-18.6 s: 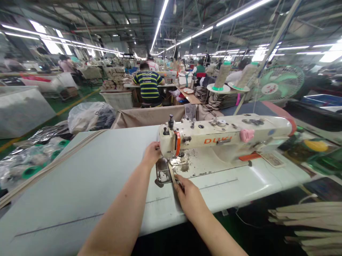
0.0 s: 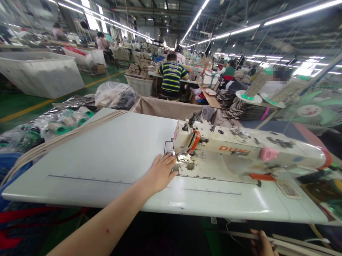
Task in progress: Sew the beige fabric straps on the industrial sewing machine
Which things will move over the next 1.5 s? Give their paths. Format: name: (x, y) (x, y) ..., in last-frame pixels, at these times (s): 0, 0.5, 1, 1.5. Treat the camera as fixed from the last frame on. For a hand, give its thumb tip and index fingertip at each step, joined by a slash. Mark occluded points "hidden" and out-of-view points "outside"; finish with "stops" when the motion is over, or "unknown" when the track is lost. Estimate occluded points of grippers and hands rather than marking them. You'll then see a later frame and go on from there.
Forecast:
beige fabric strap: (176, 134) (175, 136) (168, 130) (160, 132)
beige fabric strap: hidden (243, 234) (239, 232) (235, 231)
left hand: (176, 169)/(178, 160) (176, 150)/(180, 149) (174, 152)/(176, 151) (170, 157)/(172, 158)

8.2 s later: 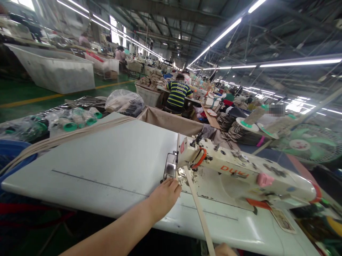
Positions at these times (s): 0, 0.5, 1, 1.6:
beige fabric strap: hidden (182, 223) (187, 209) (178, 197)
left hand: (174, 192)/(180, 189) (171, 186)/(178, 184) (170, 181)/(177, 180) (174, 163)/(178, 158)

